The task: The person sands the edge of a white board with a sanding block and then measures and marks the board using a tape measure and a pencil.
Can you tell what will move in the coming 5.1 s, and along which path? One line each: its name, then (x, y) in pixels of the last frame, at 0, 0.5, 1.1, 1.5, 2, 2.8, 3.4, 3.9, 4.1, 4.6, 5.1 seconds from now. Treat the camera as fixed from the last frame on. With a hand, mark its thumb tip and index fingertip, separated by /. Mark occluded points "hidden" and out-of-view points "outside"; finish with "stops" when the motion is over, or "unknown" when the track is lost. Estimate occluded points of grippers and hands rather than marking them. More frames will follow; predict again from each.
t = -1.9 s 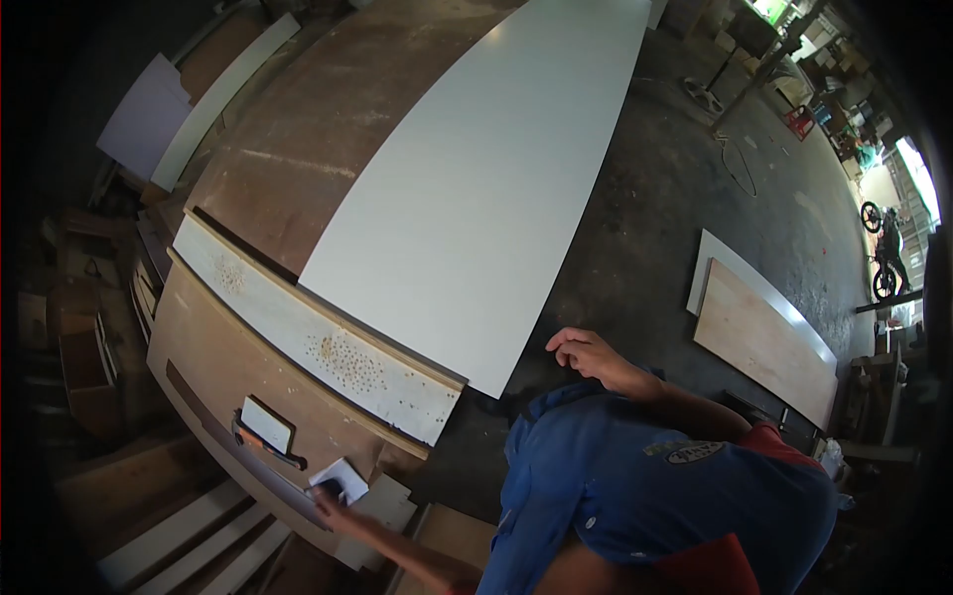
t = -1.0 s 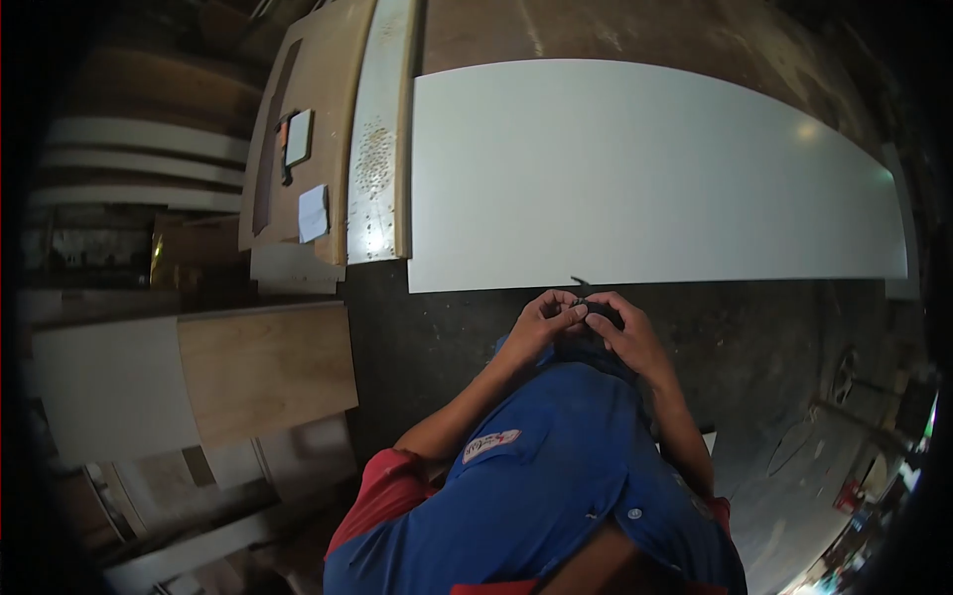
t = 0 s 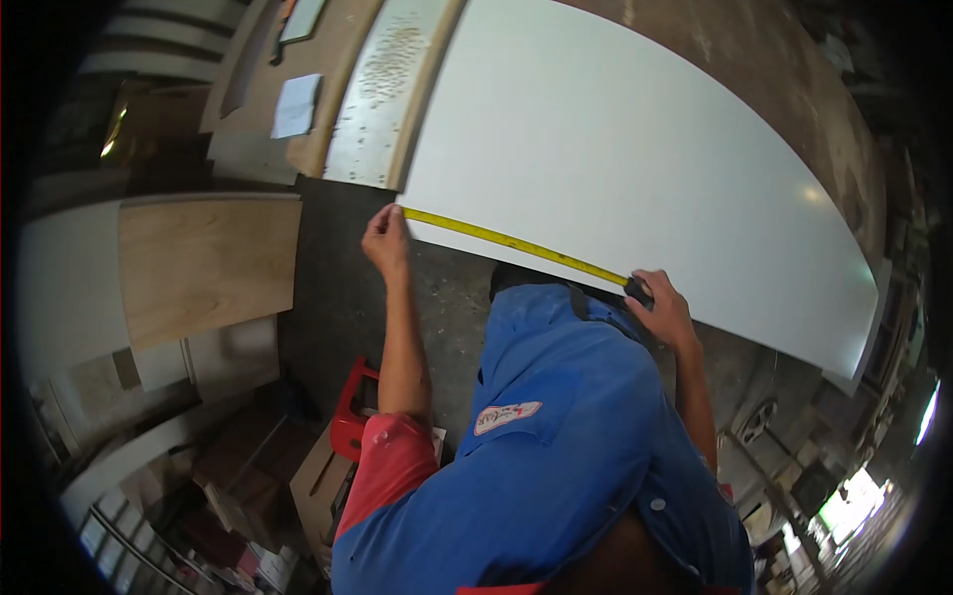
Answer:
black tape measure with yellow blade: (636, 290) (697, 306) (739, 329) (755, 333) (754, 333) (775, 341) stops
black pencil: hidden hidden hidden hidden hidden hidden hidden (758, 327) (744, 322) (735, 321) (735, 320)
left hand: (394, 203)/(392, 200) (473, 231)/(424, 225) (664, 333)/(661, 299) (678, 336)/(685, 300) (719, 363)/(742, 335) (745, 359)/(761, 332) (735, 364)/(752, 340) (750, 355)/(760, 330) (744, 352)/(757, 332) stops
right hand: (630, 297)/(638, 270) (689, 314)/(696, 293) (733, 334)/(739, 317) (749, 336)/(755, 320) (747, 336)/(756, 320) (770, 343)/(781, 326) (769, 378)/(763, 367) (757, 325)/(745, 328) (742, 316)/(738, 313) (731, 317)/(730, 315) (732, 317)/(729, 315)

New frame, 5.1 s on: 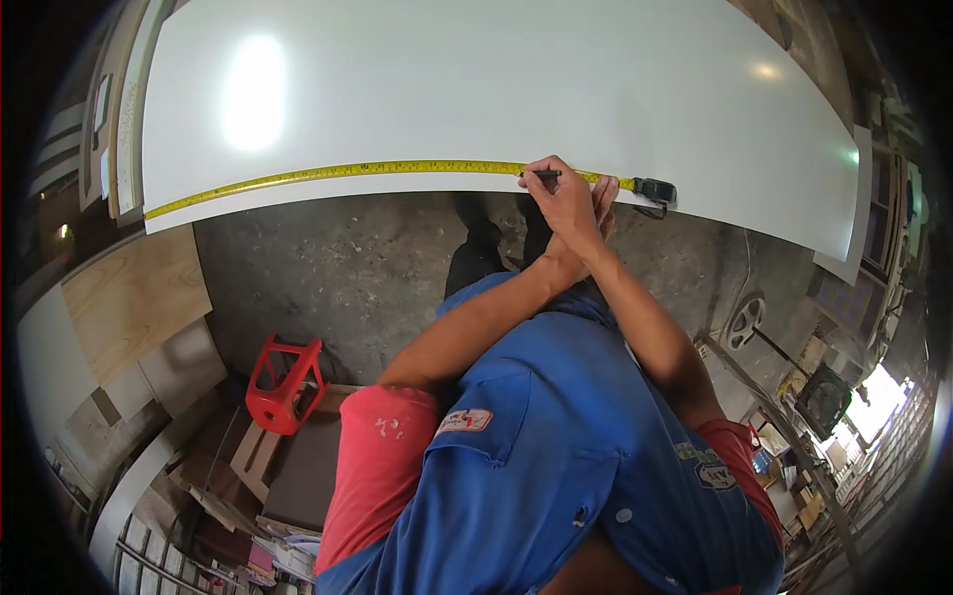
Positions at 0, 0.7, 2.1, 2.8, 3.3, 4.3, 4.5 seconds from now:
black pencil: (541, 174) (540, 175) (579, 174) (613, 199) (563, 177) (550, 177) (543, 177)
left hand: (606, 220)/(613, 182) (607, 218)/(614, 180) (602, 231)/(618, 194) (588, 234)/(606, 200) (600, 225)/(617, 186) stops
right hand: (526, 170)/(528, 169) (527, 169)/(528, 170) (559, 165)/(559, 165) (604, 187)/(604, 183) (550, 169)/(551, 165) (534, 173)/(538, 168) (528, 175)/(533, 168)

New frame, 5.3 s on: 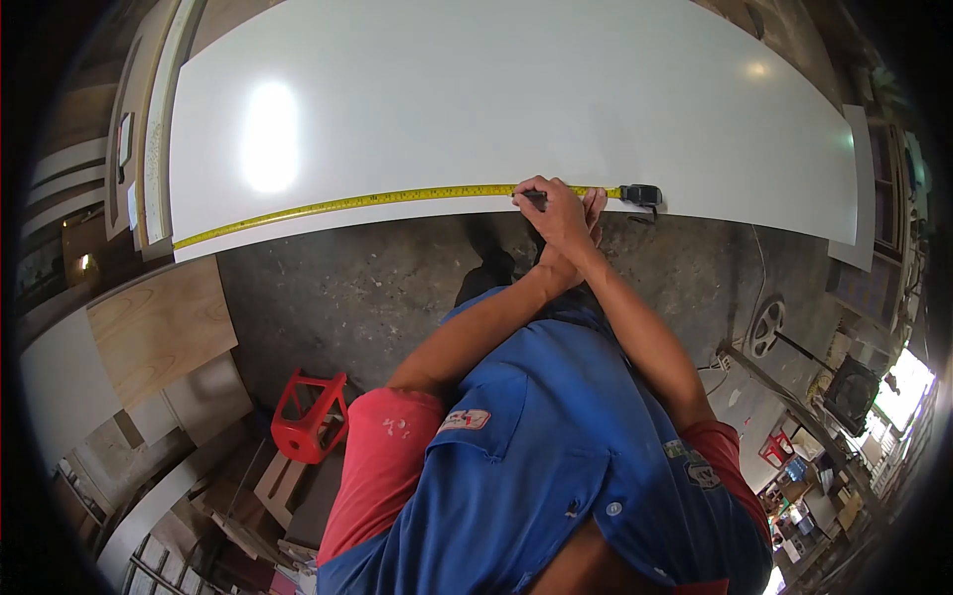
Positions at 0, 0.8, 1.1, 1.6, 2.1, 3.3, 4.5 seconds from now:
black pencil: (532, 195) (531, 195) (562, 194) (556, 197) (554, 198) (545, 196) (543, 196)
right hand: (517, 195)/(521, 187) (520, 191)/(523, 185) (548, 191)/(551, 189) (542, 192)/(547, 189) (541, 196)/(544, 187) (529, 195)/(533, 188) (529, 195)/(532, 188)

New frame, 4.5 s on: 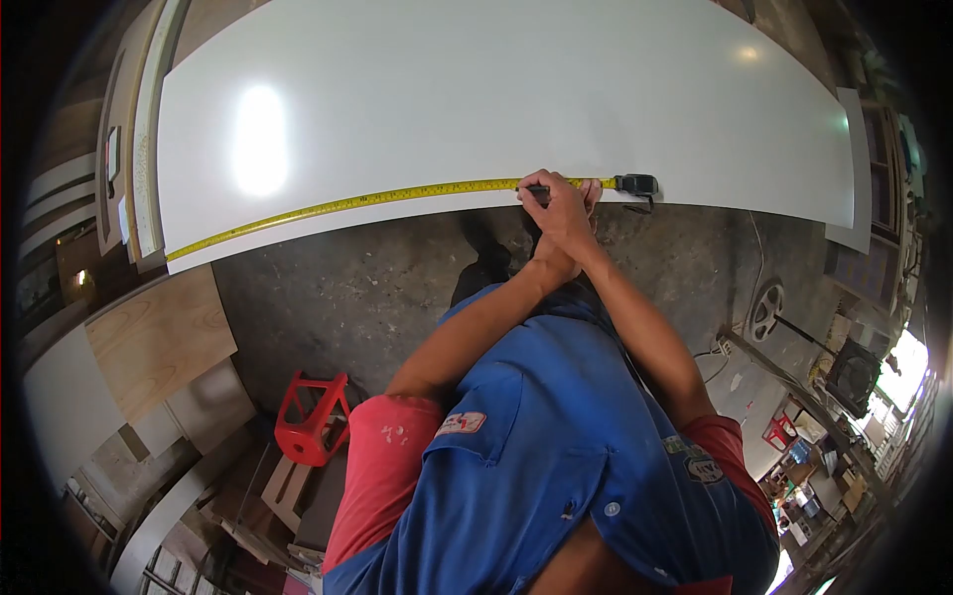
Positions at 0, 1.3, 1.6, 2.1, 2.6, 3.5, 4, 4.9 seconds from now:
black pencil: (536, 189) (536, 189) (536, 190) (539, 189) (576, 192) (623, 173) (623, 172) (639, 173)
right hand: (522, 189)/(525, 181) (521, 189)/(524, 181) (521, 188)/(524, 180) (523, 185)/(526, 180) (565, 182)/(561, 172) (611, 171)/(613, 160) (612, 169)/(612, 163) (629, 171)/(636, 161)

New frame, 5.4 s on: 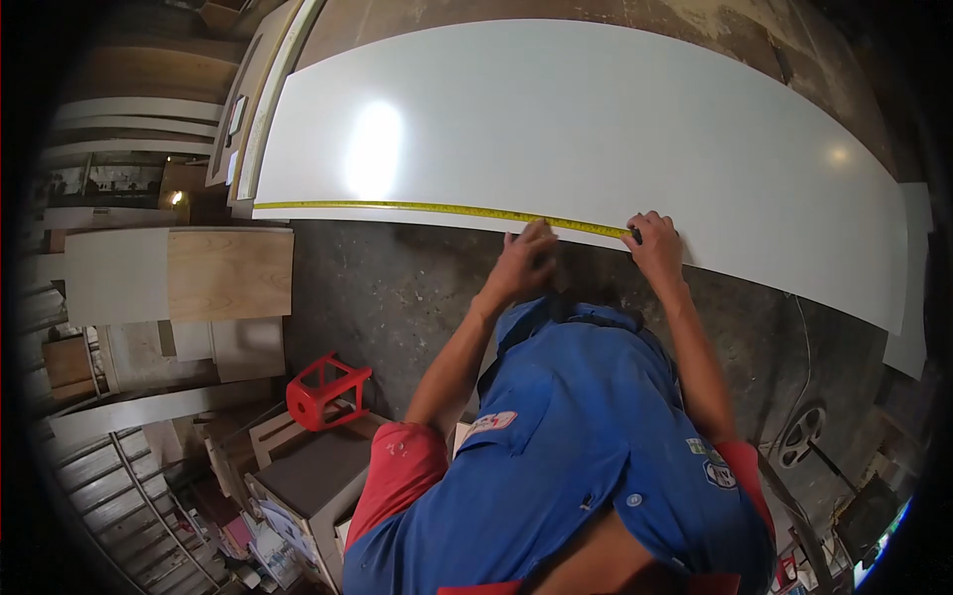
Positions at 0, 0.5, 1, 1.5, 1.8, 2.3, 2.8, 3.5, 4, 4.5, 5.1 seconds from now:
black tape measure with yellow blade: (645, 235) (644, 237) (639, 235) (645, 238) (617, 243) (639, 220) (558, 244) (469, 390) (370, 431) (300, 441) (291, 464)
black pencil: (636, 232) (641, 236) (642, 233) (639, 234) (608, 239) (635, 216) (552, 247) hidden hidden hidden hidden
left hand: (544, 262)/(547, 233) (360, 212)/(355, 193) (348, 203)/(346, 196) (376, 211)/(373, 194) (455, 244)/(459, 222) (482, 265)/(486, 256) (482, 287)/(488, 276) (450, 431)/(451, 427) (375, 464)/(378, 460) (320, 463)/(319, 458) (310, 481)/(308, 476)
right hand: (626, 234)/(632, 223) (631, 237)/(635, 228) (631, 235)/(634, 227) (627, 234)/(632, 227) (601, 242)/(604, 233) (627, 223)/(626, 209) (546, 259)/(542, 238) (465, 402)/(463, 389) (375, 438)/(377, 427) (305, 442)/(307, 439) (299, 458)/(300, 453)

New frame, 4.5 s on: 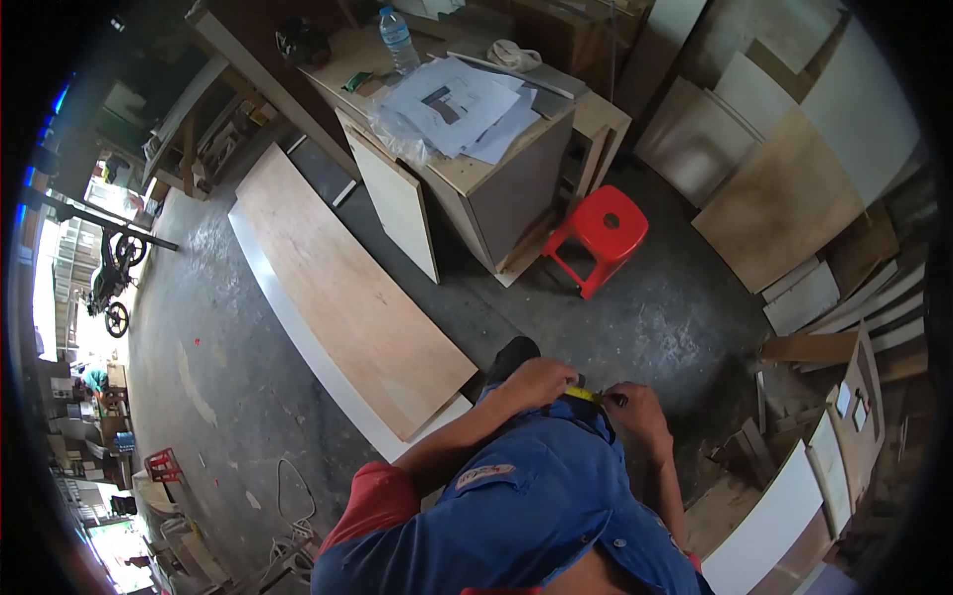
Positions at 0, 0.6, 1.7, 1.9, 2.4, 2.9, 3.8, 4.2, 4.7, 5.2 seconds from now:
black tape measure with yellow blade: (616, 402) (595, 329) (516, 546) (487, 586) outside outside outside outside outside outside
black pencil: hidden hidden (523, 538) (493, 582) outside outside outside outside outside outside
left hand: (565, 383)/(571, 377) (532, 265)/(539, 259) (551, 485)/(554, 481) (537, 548)/(541, 544) outside outside outside stops
right hand: (608, 398)/(608, 391) (588, 327)/(593, 326) (521, 533)/(524, 532) (495, 580)/(498, 578) outside outside outside outside outside outside

